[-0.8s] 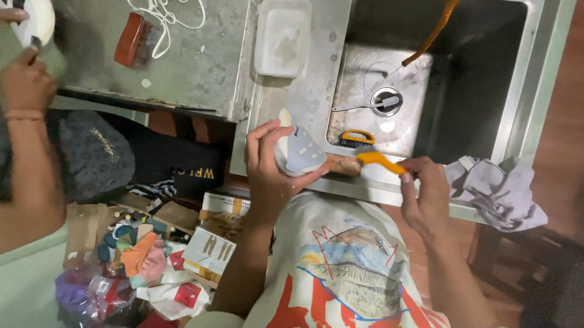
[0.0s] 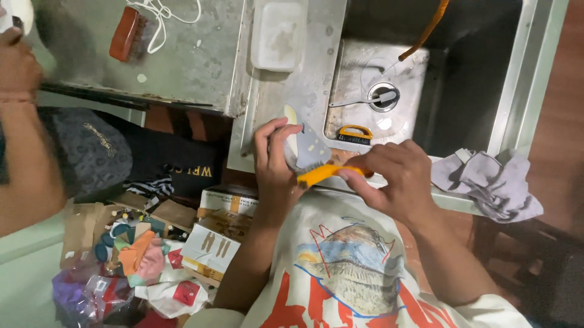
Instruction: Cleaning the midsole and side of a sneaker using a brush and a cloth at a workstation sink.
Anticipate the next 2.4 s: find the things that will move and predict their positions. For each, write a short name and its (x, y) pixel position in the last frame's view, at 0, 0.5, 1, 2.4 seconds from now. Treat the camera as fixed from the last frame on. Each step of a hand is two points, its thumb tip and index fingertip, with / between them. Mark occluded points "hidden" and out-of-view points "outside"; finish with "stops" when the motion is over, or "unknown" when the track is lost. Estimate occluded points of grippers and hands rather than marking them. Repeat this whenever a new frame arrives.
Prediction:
white sneaker with black stripes: (306, 146) (303, 146) (271, 138) (334, 92)
yellow long-handled brush: (330, 172) (331, 170) (372, 131) (423, 180)
left hand: (329, 162)/(297, 131) (324, 160)/(294, 129) (298, 150)/(256, 121) (325, 150)/(312, 125)
right hand: (350, 165)/(353, 162) (344, 159)/(350, 158) (374, 130)/(377, 133) (349, 107)/(364, 89)

